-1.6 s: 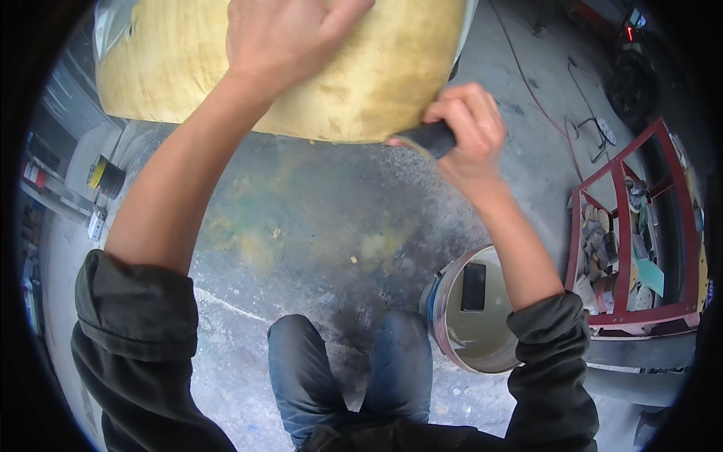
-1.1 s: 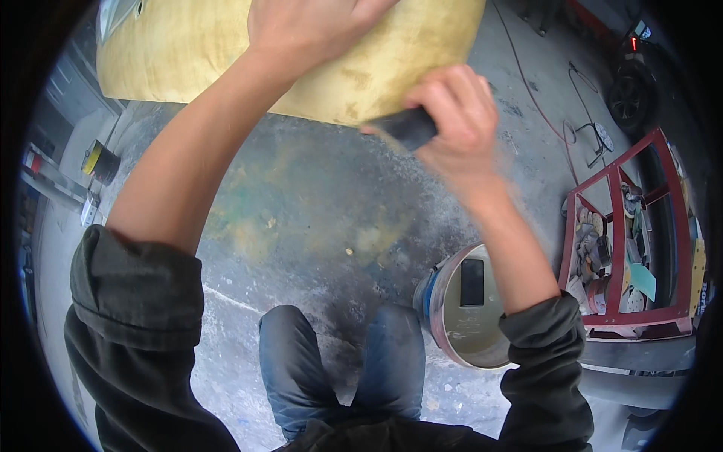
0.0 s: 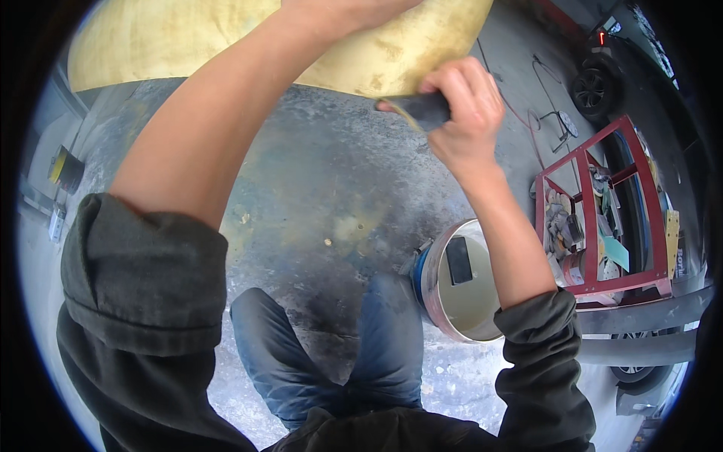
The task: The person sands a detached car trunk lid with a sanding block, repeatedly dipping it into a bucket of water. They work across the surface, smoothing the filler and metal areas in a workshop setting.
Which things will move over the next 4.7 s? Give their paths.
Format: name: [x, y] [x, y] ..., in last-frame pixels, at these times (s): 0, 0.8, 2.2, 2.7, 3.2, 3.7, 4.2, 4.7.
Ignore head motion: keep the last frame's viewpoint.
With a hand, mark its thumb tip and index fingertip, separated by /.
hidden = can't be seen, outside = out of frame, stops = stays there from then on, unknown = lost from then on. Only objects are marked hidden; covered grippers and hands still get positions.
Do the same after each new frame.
dark sandpaper-wrapped sanding block: [418, 111] [459, 121] [444, 106] [434, 86] [413, 78] [397, 74] [416, 203] [384, 94]
right hand: [381, 101]/[425, 90] [418, 112]/[459, 108] [417, 89]/[451, 101] [387, 69]/[437, 75] [371, 66]/[429, 68] [381, 71]/[415, 65] [433, 189]/[417, 201] [367, 121]/[432, 76]

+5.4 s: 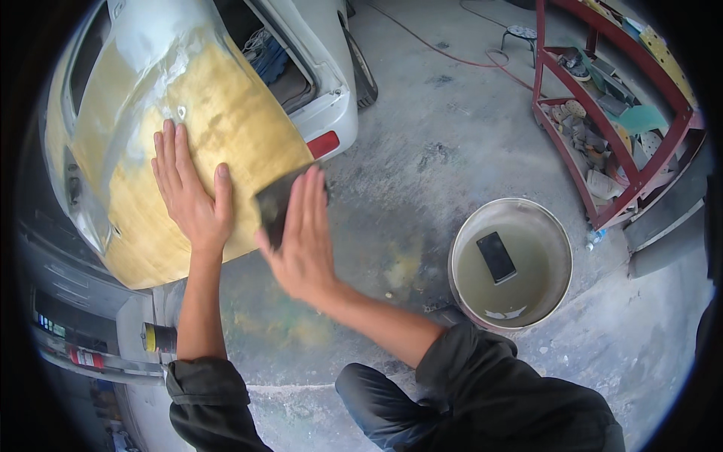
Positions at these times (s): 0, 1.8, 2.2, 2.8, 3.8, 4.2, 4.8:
dark sandpaper-wrapped sanding block: [288, 203] [330, 193] [332, 194] [328, 176] [334, 199] [330, 207] [326, 196]
right hand: [257, 229]/[305, 171] [314, 168]/[313, 180] [314, 170]/[312, 180] [308, 156]/[307, 167] [323, 168]/[315, 182] [309, 181]/[313, 192] [302, 182]/[321, 190]

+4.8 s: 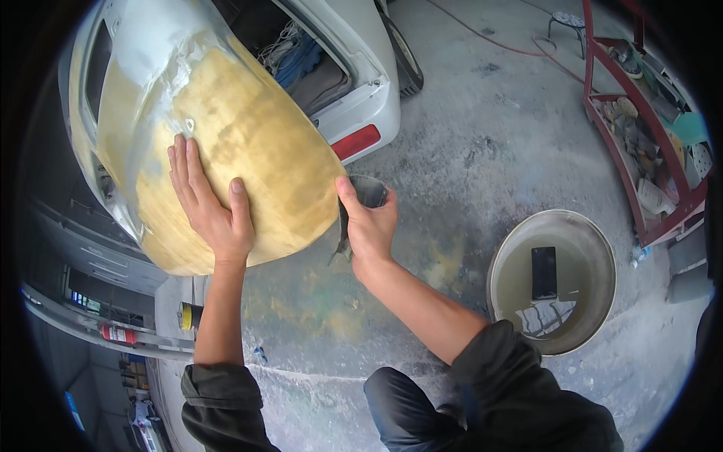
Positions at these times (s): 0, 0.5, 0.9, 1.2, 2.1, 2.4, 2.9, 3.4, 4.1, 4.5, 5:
dark sandpaper-wrapped sanding block: [360, 200] [341, 160] [278, 112] [273, 88] [381, 205] [309, 155] [320, 174] [288, 106] [348, 152] [270, 81] [242, 53]
right hand: [333, 187]/[356, 192] [327, 159]/[338, 142] [261, 140]/[283, 79] [254, 114]/[273, 55] [374, 202]/[379, 179] [286, 184]/[288, 120] [291, 216]/[302, 136] [273, 139]/[289, 71] [344, 178]/[344, 142] [284, 144]/[256, 110] [220, 103]/[242, 30]

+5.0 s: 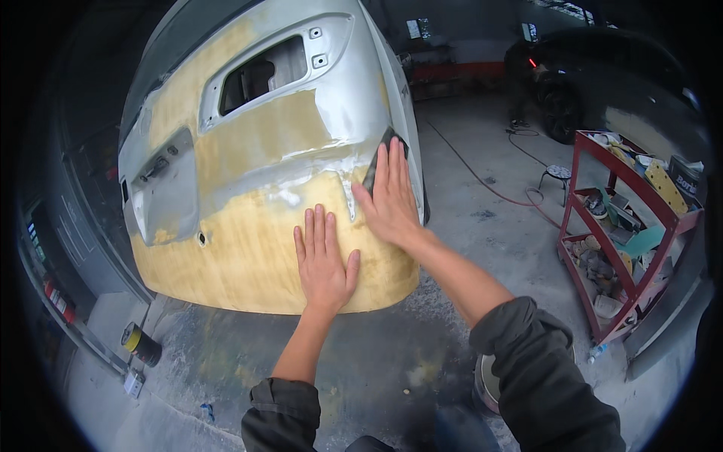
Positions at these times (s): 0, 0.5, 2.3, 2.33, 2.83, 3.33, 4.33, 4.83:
dark sandpaper-wrapped sanding block: [384, 162] [396, 257] [375, 120] [367, 126] [355, 82] [372, 57] [361, 83] [366, 91]
left hand: [352, 249]/[326, 212] [356, 252]/[333, 217] [324, 251]/[294, 223] [325, 251]/[294, 224] unknown
right hand: [354, 185]/[387, 145] [379, 291]/[385, 250] [346, 124]/[380, 101] [343, 136]/[377, 104] [320, 112]/[350, 69] [339, 57]/[374, 49] [338, 113]/[367, 74] [346, 108]/[372, 82]

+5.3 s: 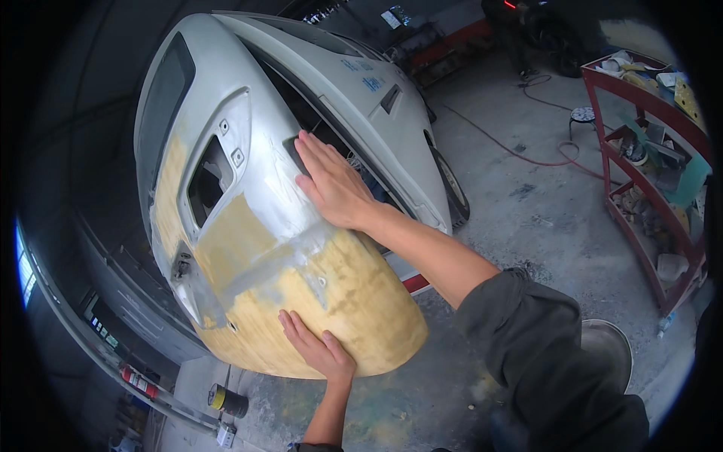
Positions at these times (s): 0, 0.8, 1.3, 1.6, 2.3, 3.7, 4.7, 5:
dark sandpaper-wrapped sanding block: [299, 155] [340, 212] [300, 190] [286, 175] [331, 192] [317, 170] [260, 235] [322, 253]
left hand: [326, 330]/[292, 311] [321, 333]/[289, 314] [323, 333]/[290, 314] [323, 333]/[291, 313] [324, 331]/[291, 314] [326, 331]/[292, 312] [346, 320]/[308, 303] [358, 333]/[322, 307]
right hand: [301, 181]/[302, 141] [327, 236]/[339, 196] [293, 235]/[296, 175] [275, 226]/[284, 162] [305, 215]/[336, 174] [314, 189]/[313, 149] [267, 271]/[247, 228] [344, 294]/[310, 253]

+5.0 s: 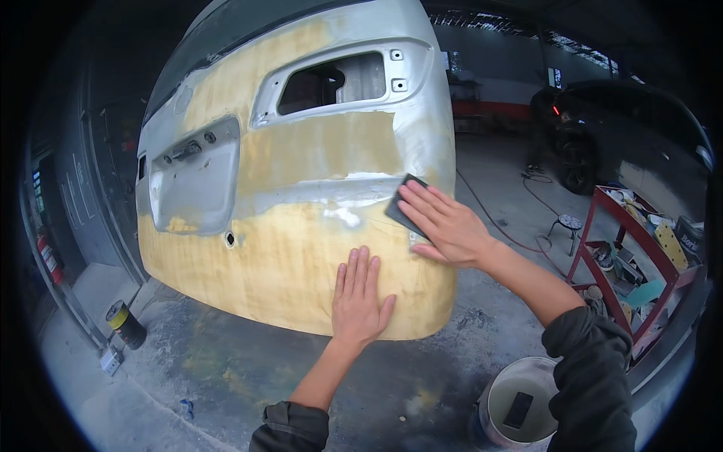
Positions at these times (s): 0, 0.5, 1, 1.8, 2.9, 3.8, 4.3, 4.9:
dark sandpaper-wrapped sanding block: [411, 206] [396, 190] [363, 136] [257, 167] [246, 200] [305, 148] [323, 127] [355, 134]
left hand: [394, 294]/[372, 256] [389, 301]/[370, 261] [387, 300]/[374, 259] [273, 233]/[243, 215] [268, 249]/[245, 226] [261, 252]/[241, 229] [258, 252]/[240, 229] [253, 252]/[236, 230]
right hand: [408, 250]/[399, 200] [401, 233]/[396, 178] [360, 178]/[362, 124] [269, 201]/[258, 159] [253, 237]/[247, 195] [306, 193]/[303, 141] [292, 169]/[314, 112] [330, 179]/[349, 121]

